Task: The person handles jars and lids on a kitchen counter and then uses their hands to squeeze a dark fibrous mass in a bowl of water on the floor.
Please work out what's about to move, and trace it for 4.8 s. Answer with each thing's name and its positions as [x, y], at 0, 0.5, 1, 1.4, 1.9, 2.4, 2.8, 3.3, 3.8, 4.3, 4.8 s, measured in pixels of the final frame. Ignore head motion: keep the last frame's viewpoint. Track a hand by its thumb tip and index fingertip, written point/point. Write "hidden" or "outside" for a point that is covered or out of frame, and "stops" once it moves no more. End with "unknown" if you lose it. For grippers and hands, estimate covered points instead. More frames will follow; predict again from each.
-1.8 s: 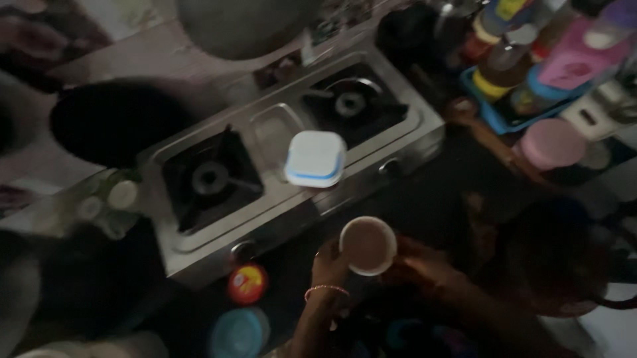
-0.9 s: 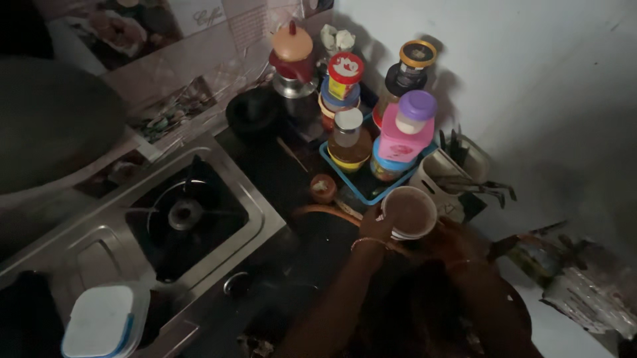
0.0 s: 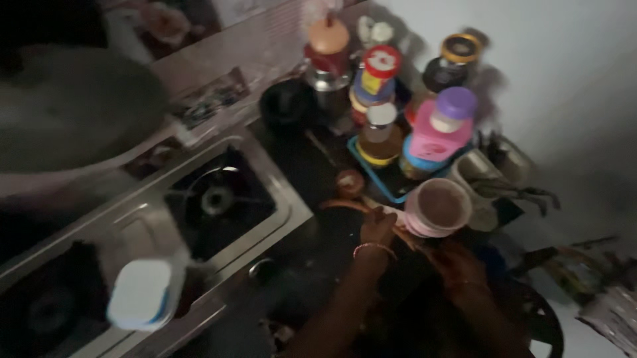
clear jar with teal lid: outside outside outside outside outside [292, 303] [343, 254] [440, 206] [448, 194] [447, 199] [447, 199]
small yellow jar with red lid: outside outside outside outside outside [232, 356] [277, 322] [334, 279] [334, 279] [334, 279] [354, 261]
left hand: [394, 216]/[386, 208] [243, 322]/[243, 305] outside outside outside [302, 330]/[265, 275] [355, 283]/[322, 227] [450, 241]/[432, 170] [430, 221]/[428, 161] [351, 219]/[346, 193] [344, 226]/[337, 208]
right hand: [451, 253]/[436, 243] [294, 318]/[294, 309] outside outside outside [317, 291]/[314, 277] [379, 268]/[379, 251] [462, 224]/[457, 215] [452, 227]/[458, 207] [339, 292]/[330, 264] [363, 285]/[352, 245]

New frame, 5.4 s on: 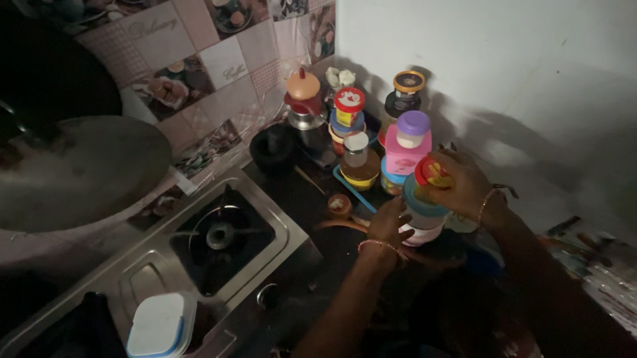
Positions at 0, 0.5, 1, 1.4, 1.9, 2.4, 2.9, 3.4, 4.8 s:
small yellow jar with red lid: [433, 176] [446, 180] stops
dark brown patterned cloth: hidden [356, 332] [347, 342] [338, 323] [332, 300] [341, 313] [340, 321] outside outside
left hand: [395, 199]/[401, 199] [341, 274]/[335, 266] [319, 357]/[310, 350] outside/[347, 334] [333, 325]/[324, 300] [360, 339]/[355, 322] [380, 341]/[366, 316] outside outside
right hand: [423, 191]/[431, 153] [380, 290]/[374, 269] [375, 286]/[372, 268] [358, 280]/[359, 252] [345, 249]/[337, 231] [356, 266]/[342, 262] [384, 285]/[373, 264] [297, 334]/[280, 313] outside/[324, 346]

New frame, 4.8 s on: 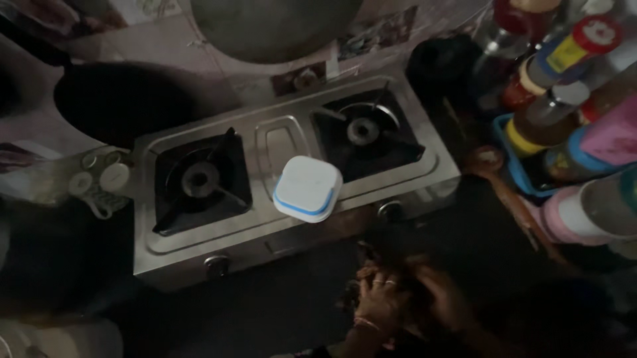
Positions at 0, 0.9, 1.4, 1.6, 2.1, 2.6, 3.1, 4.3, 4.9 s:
square container with white and blue lid: [308, 189] [308, 189] [308, 189] [308, 189] [308, 189] [309, 186] [376, 168] [527, 98] [576, 103]
small glass jar with silver lid: [559, 103] [559, 103] [559, 103] [559, 103] [559, 103] [559, 103] [559, 103] outside outside
dark brown patterned cloth: [393, 288] [421, 258] [322, 288] [266, 306] [236, 307] [244, 322] hidden hidden hidden
left hand: [407, 308]/[409, 297] [403, 292]/[407, 267] [322, 318]/[324, 302] [279, 336]/[278, 314] [248, 336]/[253, 317] [259, 219]/[250, 201] [355, 164]/[344, 154] [538, 69]/[513, 74] [581, 85]/[554, 91]
right hand: [429, 290]/[416, 270] [470, 215]/[460, 207] [350, 243]/[360, 234] [285, 268]/[298, 259] [269, 261]/[274, 250] [293, 224]/[303, 187] [376, 203]/[388, 155] outside outside

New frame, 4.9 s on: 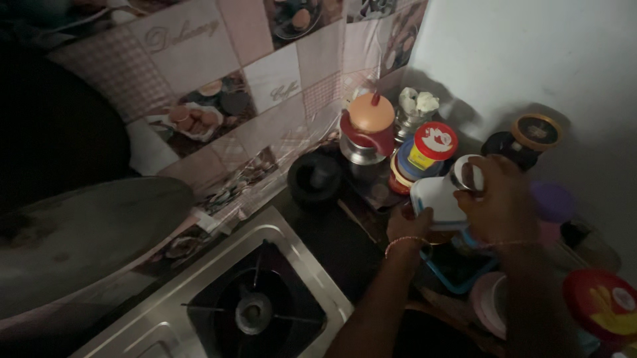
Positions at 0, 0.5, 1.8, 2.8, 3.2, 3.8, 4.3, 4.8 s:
left hand: [430, 211]/[414, 208] [441, 216]/[429, 210] outside outside outside outside outside outside
right hand: [459, 195]/[471, 163] [484, 226]/[494, 201] outside outside outside unknown

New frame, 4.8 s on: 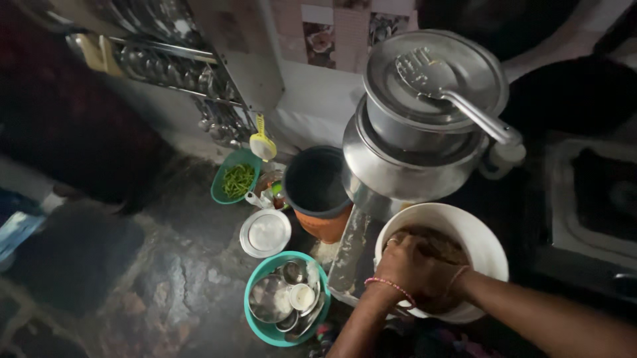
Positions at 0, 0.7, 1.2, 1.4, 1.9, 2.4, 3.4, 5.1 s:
dark brown patterned cloth: [433, 254] [411, 273] [408, 269] [423, 247] [567, 160] [415, 264] [425, 256] [494, 196]
left hand: [430, 259]/[421, 238] [401, 251]/[410, 238] [408, 250]/[414, 222] [423, 270]/[425, 239] [431, 262]/[433, 236] [415, 274]/[429, 233] [459, 214]/[457, 203] [414, 259]/[413, 226]
right hand: [414, 296]/[407, 276] [410, 263]/[407, 251] [405, 271]/[397, 258] [440, 248]/[421, 234] outside [416, 275]/[420, 280] [460, 261]/[458, 226] [563, 162]/[571, 134]

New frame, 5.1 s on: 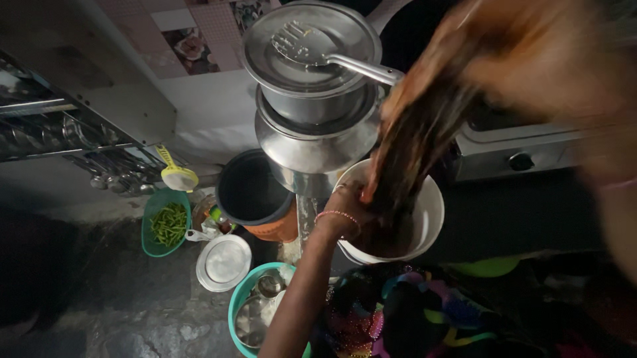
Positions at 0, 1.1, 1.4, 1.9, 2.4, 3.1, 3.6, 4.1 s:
dark brown patterned cloth: [418, 129] [426, 112] [456, 100] [398, 205] [391, 206] [406, 186] [401, 200] [392, 203]
left hand: [379, 213]/[366, 186] [411, 205]/[408, 192] [395, 196]/[388, 177] [406, 188]/[379, 161] [364, 197]/[392, 201] [369, 199]/[383, 196] [379, 188]/[399, 178] [367, 197]/[386, 186]
right hand: [458, 78]/[454, 53] [479, 64]/[470, 43] [573, 17]/outside [392, 226]/[385, 171] [395, 217]/[391, 183] [432, 166]/[427, 137] [409, 179]/[385, 186] [422, 170]/[396, 173]

